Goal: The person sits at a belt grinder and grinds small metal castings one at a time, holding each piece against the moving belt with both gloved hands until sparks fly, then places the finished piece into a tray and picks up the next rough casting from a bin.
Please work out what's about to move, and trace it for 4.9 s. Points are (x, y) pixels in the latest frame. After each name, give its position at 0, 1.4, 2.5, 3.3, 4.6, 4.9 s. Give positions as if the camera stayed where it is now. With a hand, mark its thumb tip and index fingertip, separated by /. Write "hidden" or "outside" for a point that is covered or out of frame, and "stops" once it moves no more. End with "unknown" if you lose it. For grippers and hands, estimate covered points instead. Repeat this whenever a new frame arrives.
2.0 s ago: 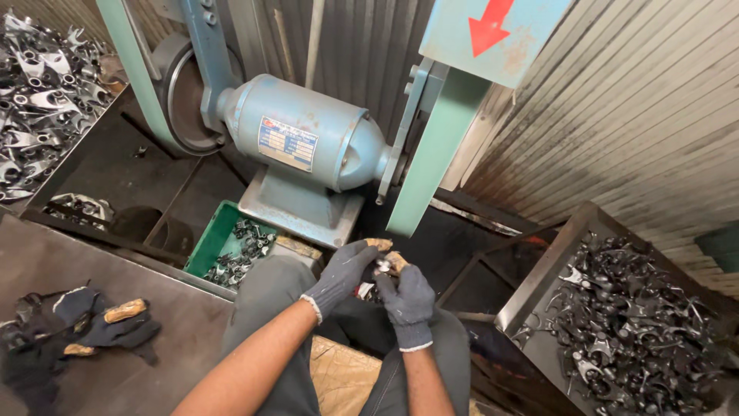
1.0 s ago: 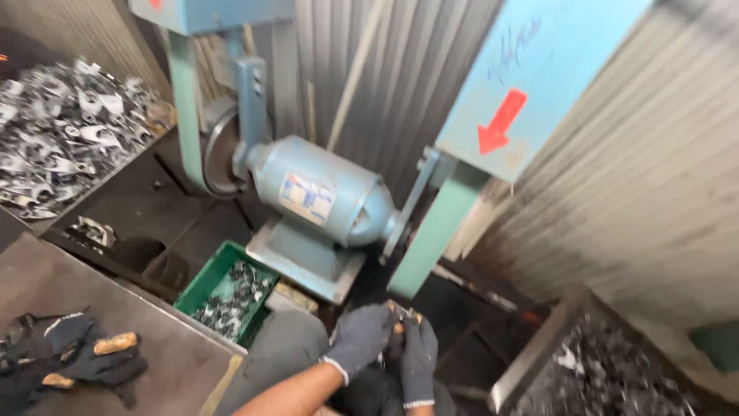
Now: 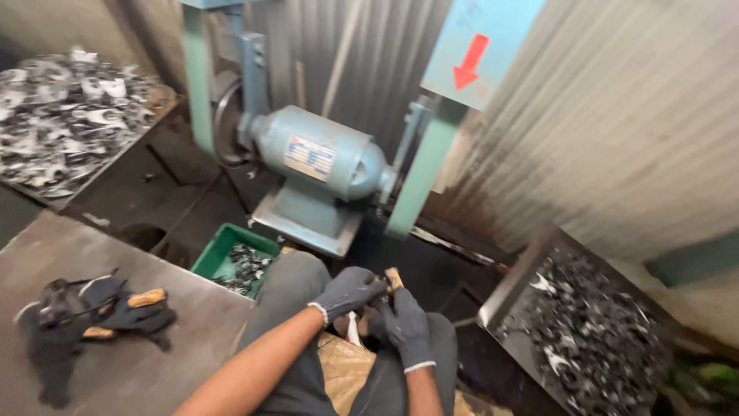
small metal casting: (385, 284) (391, 281) (390, 259) (398, 269) hidden hidden
small metal casting: hidden hidden hidden hidden (507, 323) (407, 299)
left hand: (386, 284)/(374, 290) (384, 277)/(389, 281) (390, 261)/(384, 266) (388, 266)/(395, 263) (415, 307)/(419, 304) (401, 289)/(405, 279)
right hand: (386, 299)/(397, 282) (385, 280)/(383, 264) (387, 276)/(388, 259) (387, 275)/(386, 259) (486, 324)/(507, 325) (412, 297)/(422, 289)

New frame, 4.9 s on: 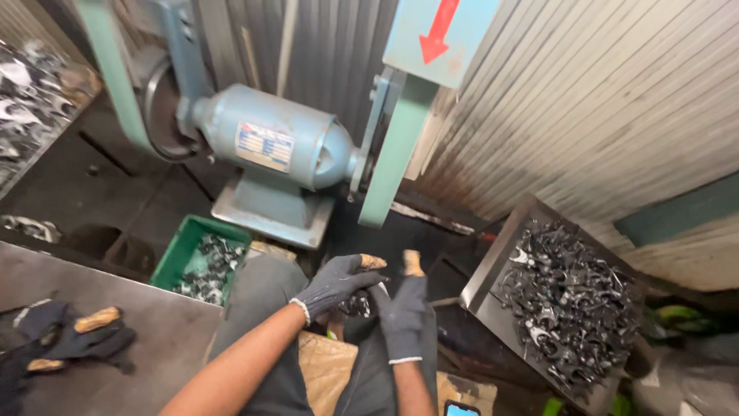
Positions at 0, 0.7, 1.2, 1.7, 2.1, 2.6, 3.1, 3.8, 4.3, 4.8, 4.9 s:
small metal casting: (387, 284) (370, 265) (359, 248) (367, 258) (386, 246) (367, 252) (374, 255) (361, 254) (371, 250) (385, 245) (392, 249)
left hand: (379, 277)/(383, 265) (365, 260)/(365, 245) (355, 243)/(346, 260) (365, 252)/(354, 260) (382, 246)/(376, 254) (360, 244)/(353, 255) (370, 249)/(366, 260) (353, 248)/(348, 251) (363, 250)/(360, 252) (384, 252)/(378, 257) (383, 250)/(373, 256)
right hand: (391, 282)/(401, 272) (370, 260)/(360, 256) (367, 254)/(363, 257) (378, 254)/(374, 251) (393, 256)/(390, 250) (369, 258)/(366, 255) (380, 254)/(375, 258) (370, 252)/(364, 256) (378, 243)/(372, 245) (393, 250)/(386, 249) (386, 258)/(390, 245)

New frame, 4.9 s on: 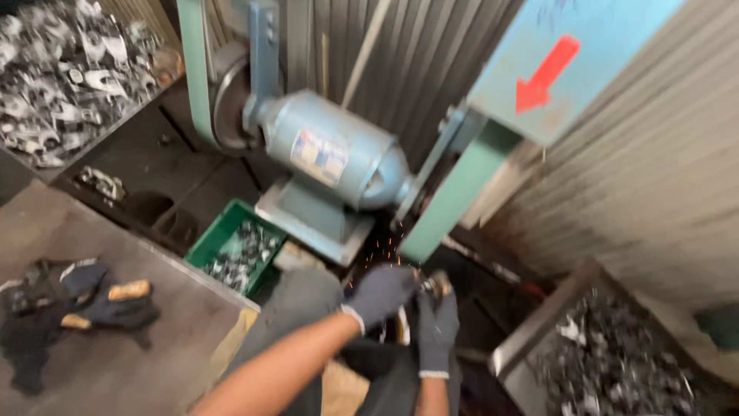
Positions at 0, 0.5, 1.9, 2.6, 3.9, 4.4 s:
small metal casting: (428, 284) (401, 300) (399, 291) (411, 288) (407, 297) (410, 299)
left hand: (418, 283)/(406, 286) (400, 293)/(400, 301) (398, 283)/(390, 293) (401, 286)/(402, 292) (402, 296)/(415, 283) (401, 298)/(416, 274)
right hand: (420, 292)/(426, 279) (389, 304)/(396, 275) (391, 296)/(397, 270) (408, 285)/(411, 267) (411, 303)/(415, 291) (418, 302)/(422, 281)

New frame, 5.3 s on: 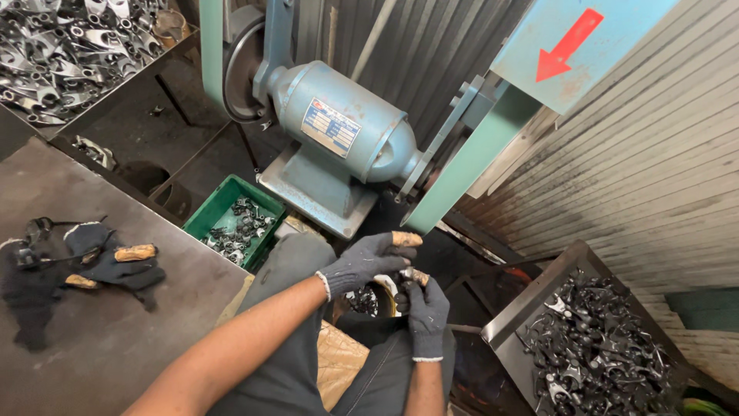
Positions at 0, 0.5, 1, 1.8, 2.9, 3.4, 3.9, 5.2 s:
small metal casting: (406, 274) (414, 254) (420, 260) (403, 309) hidden hidden hidden hidden
small metal casting: hidden hidden hidden hidden hidden (395, 248) (434, 269) (395, 244)
left hand: (403, 264)/(415, 243) (407, 257)/(397, 261) (413, 263)/(398, 267) (402, 309)/(407, 293) unknown
right hand: (412, 281)/(409, 273) (412, 263)/(406, 262) (424, 265)/(421, 257) (495, 321)/(506, 314) unknown

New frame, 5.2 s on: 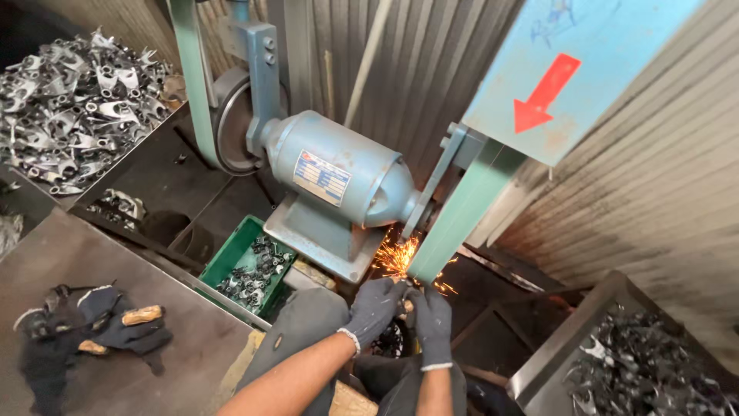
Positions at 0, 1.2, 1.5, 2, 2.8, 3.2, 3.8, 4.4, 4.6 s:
small metal casting: (409, 284) (421, 297) (426, 304) (422, 297) (416, 285) (426, 294) (440, 296) (419, 310) (405, 292)
left hand: (405, 278)/(397, 295) (410, 293)/(422, 278) (414, 297)/(415, 287) (396, 304)/(396, 288) (407, 283)/(406, 284) (413, 289)/(412, 292) (431, 296)/(423, 297) (416, 306)/(418, 312) (409, 292)/(414, 292)
right hand: (410, 299)/(411, 301) (420, 299)/(423, 292) (424, 299)/(427, 292) (380, 268)/(374, 269) (421, 285)/(414, 283) (433, 286)/(427, 285) (435, 304)/(445, 289) (405, 319)/(408, 290) (410, 303)/(404, 287)

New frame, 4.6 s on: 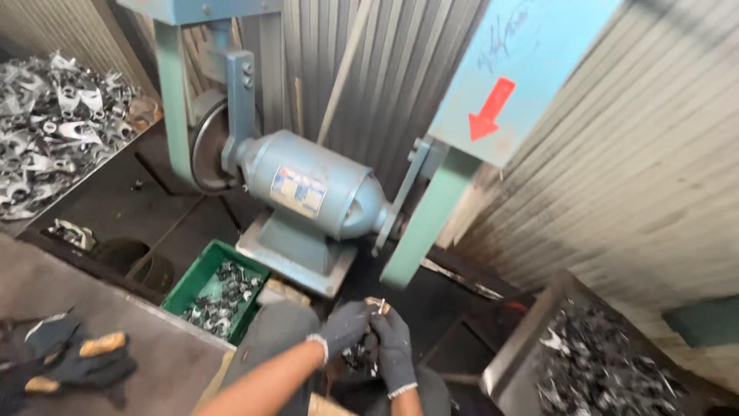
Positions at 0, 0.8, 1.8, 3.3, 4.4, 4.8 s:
small metal casting: (378, 307) (388, 304) (394, 301) hidden hidden hidden
left hand: (382, 306)/(387, 307) (381, 301)/(381, 312) (386, 309)/(390, 308) (399, 335)/(399, 326) (369, 289)/(357, 295) (375, 282)/(367, 291)
right hand: (383, 317)/(377, 303) (379, 318)/(377, 303) (384, 312)/(382, 294) (495, 349)/(506, 353) (380, 292)/(372, 288) (385, 292)/(382, 297)

